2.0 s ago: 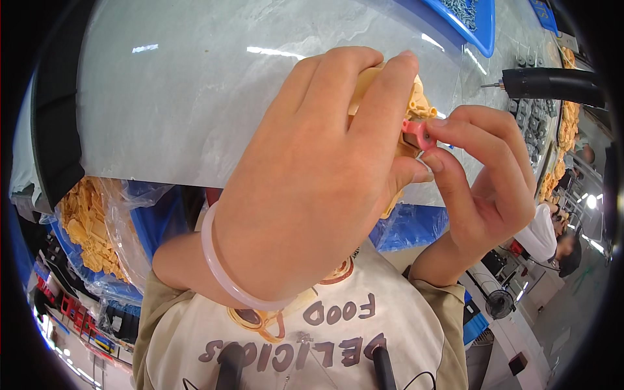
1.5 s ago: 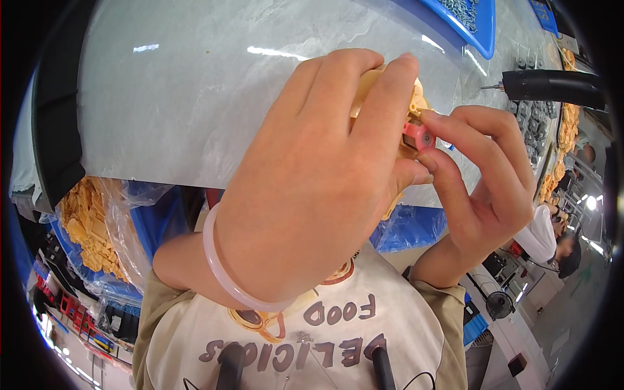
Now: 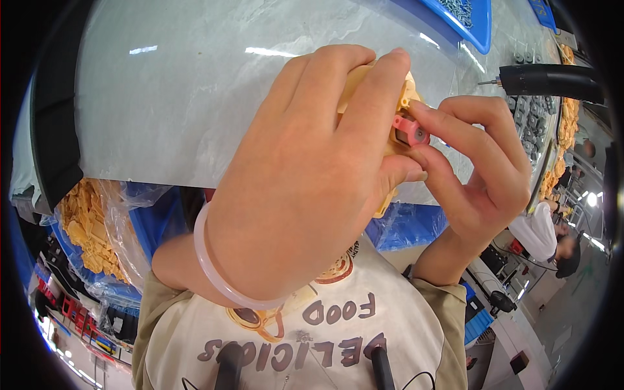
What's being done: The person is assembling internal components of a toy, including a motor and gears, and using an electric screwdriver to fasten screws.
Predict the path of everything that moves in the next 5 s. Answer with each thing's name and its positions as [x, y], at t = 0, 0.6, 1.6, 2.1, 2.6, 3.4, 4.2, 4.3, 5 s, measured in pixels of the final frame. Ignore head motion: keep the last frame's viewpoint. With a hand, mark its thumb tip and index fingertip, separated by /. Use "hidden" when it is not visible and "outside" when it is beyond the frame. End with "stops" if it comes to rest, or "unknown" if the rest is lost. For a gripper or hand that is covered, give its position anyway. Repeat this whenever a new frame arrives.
yellow plastic toy housing with motor: [398, 109] [404, 127] [395, 127] [397, 126] [396, 127] [392, 140] [394, 141] [392, 139] [406, 105]
pink motor bracket: [411, 132] [476, 186] [454, 200] [425, 143] [424, 141] [414, 135] [417, 134] [415, 133] [410, 128]
left hand: [389, 164]/[411, 60] [395, 166]/[412, 64] [389, 164]/[416, 63] [399, 174]/[420, 67] [398, 172]/[420, 66] [390, 170]/[423, 68] [394, 167]/[429, 68] [390, 166]/[423, 67] [381, 139]/[419, 70]
right hand: [422, 157]/[424, 106] [453, 188]/[472, 185] [436, 182]/[466, 201] [440, 150]/[448, 125] [437, 145]/[468, 132] [428, 139]/[479, 135] [445, 137]/[476, 136] [437, 129]/[467, 130] [432, 128]/[466, 134]

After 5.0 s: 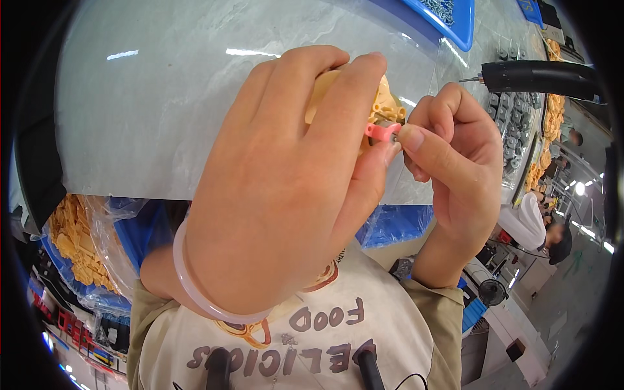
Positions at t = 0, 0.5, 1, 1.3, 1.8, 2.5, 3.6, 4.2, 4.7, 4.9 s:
yellow plastic toy housing with motor: [378, 109] [358, 128] [346, 129] [343, 129] [344, 119] [343, 118] [364, 170] [351, 178] [359, 174] [357, 171]
pink motor bracket: [384, 132] [379, 131] [381, 135] [380, 134] [384, 144] [389, 134] [377, 133] [397, 130] stops
left hand: [353, 145]/[393, 72] [355, 136]/[392, 74] [353, 138]/[386, 66] [353, 132]/[383, 75] [383, 121]/[391, 75] [381, 113]/[380, 72] [360, 75]/[367, 80] [363, 196]/[365, 87] [342, 214]/[394, 80] [340, 211]/[391, 78]
right hand: [408, 131]/[444, 135] [403, 129]/[446, 131] [397, 131]/[444, 131] [398, 130]/[443, 132] [395, 130]/[444, 131] [378, 143]/[415, 120] [391, 147]/[389, 116] [404, 142]/[413, 132] [404, 148]/[409, 120] [403, 151]/[410, 117]

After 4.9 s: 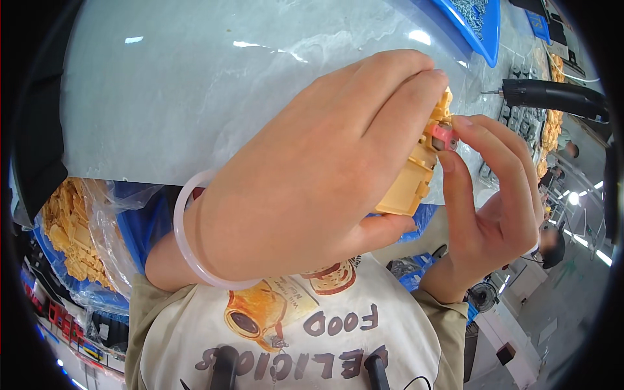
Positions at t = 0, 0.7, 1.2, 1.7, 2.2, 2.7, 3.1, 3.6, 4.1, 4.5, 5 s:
yellow plastic toy housing with motor: [413, 168] [426, 174] [417, 184] [404, 155] [391, 139] [398, 128] [395, 130] [392, 124] [321, 93] [383, 82] [377, 91]
pink motor bracket: [445, 136] [449, 142] [445, 143] [437, 144] [432, 137] [428, 124] [416, 124] [417, 113] [334, 49] [421, 83] [405, 114]
olive clay support mold: hidden hidden hidden hidden hidden [426, 127] [427, 118] [428, 114] [403, 113] [418, 105] [419, 108]
left hand: [384, 206]/[455, 88] [396, 203]/[432, 105] [386, 201]/[462, 91] [378, 228]/[448, 113] [363, 222]/[434, 85] [379, 213]/[420, 50] [380, 212]/[414, 59] [378, 202]/[405, 45] [351, 211]/outside [356, 208]/outside [342, 184]/[411, 19]
right hand: [446, 152]/[461, 123] [449, 162]/[463, 128] [448, 160]/[458, 128] [438, 161]/[453, 126] [390, 162]/[427, 93] [416, 151]/[434, 85] [414, 152]/[429, 77] [414, 150]/[435, 75] [375, 174]/[445, 104] [406, 161]/[448, 82] [380, 149]/[435, 75]

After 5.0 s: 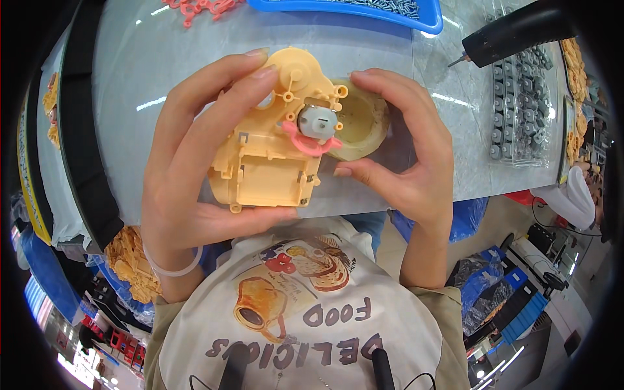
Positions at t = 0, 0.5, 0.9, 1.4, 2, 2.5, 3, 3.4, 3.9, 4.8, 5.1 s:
yellow plastic toy housing with motor: [275, 136] [268, 132] [247, 151] [163, 153] [216, 191] [228, 195] [248, 191] [269, 180] [279, 173] stops
pink motor bracket: [311, 142] [317, 137] [410, 159] [356, 232] [344, 178] [342, 179] [345, 167] [398, 133] [412, 139] [308, 155] [311, 152]
olive clay support mold: [357, 120] [357, 116] [357, 116] [284, 173] [266, 182] stops
left hand: [291, 208]/[263, 71] [292, 212]/[253, 67] [282, 254]/[215, 81] [212, 229]/[118, 102] [266, 246]/[185, 144] [262, 254]/[202, 155] [274, 246]/[234, 144] [273, 229]/[256, 129] [284, 222]/[276, 122] stops
right hand: [341, 167]/[359, 81] [332, 165]/[313, 144] [376, 192]/[392, 170] [348, 231]/[356, 220] [326, 195]/[331, 184] [327, 184]/[332, 172] [328, 173]/[333, 159] [398, 139]/[400, 114] [413, 147]/[427, 121] [307, 168]/[312, 146] [315, 169]/[320, 137]

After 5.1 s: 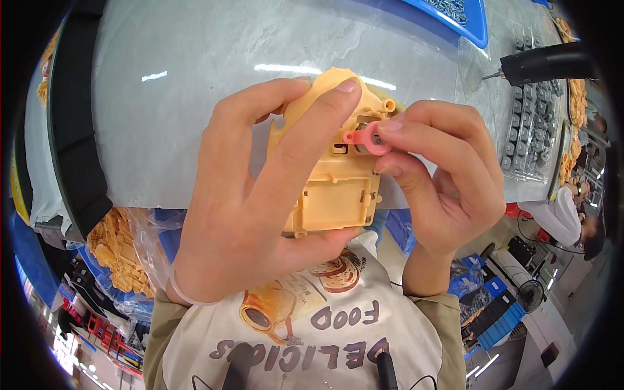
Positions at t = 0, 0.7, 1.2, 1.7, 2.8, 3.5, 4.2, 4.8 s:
yellow plastic toy housing with motor: [330, 161] [332, 161] [333, 160] [333, 159] [334, 160] [334, 160] [339, 165] [343, 164]
right hand: [372, 157]/[390, 123] [362, 156]/[376, 111] [373, 149]/[383, 112] [374, 159]/[390, 114] [386, 166]/[386, 116] [384, 159]/[392, 116] [388, 162]/[391, 118] [404, 175]/[434, 121]

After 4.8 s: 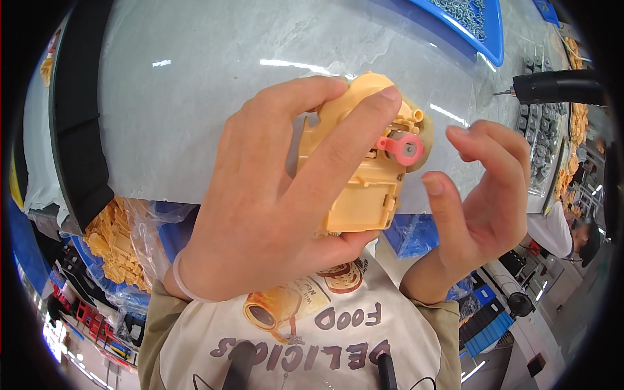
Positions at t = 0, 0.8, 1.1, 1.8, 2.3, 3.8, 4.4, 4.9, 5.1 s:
pink motor bracket: [405, 148] [380, 147] [379, 143] [387, 144] [387, 143] [391, 144] [403, 146] stops
small metal screws: hidden hidden hidden hidden hidden hidden [433, 273] [436, 284] [420, 298]
left hand: [334, 206]/[384, 104] [338, 218]/[368, 107] [336, 215]/[365, 100] [348, 216]/[372, 101] [348, 214]/[374, 100] [343, 226]/[360, 84] [417, 266]/[432, 262] [412, 288]/[426, 283] [401, 303]/[417, 298]
right hand: [420, 181]/[454, 133] [532, 194]/[539, 190] [546, 161]/[551, 154] [474, 26]/[476, 25] [474, 26]/[474, 25] [509, 57]/[510, 47] [423, 259]/[446, 249] [429, 315]/[439, 289] [532, 238]/[543, 201]

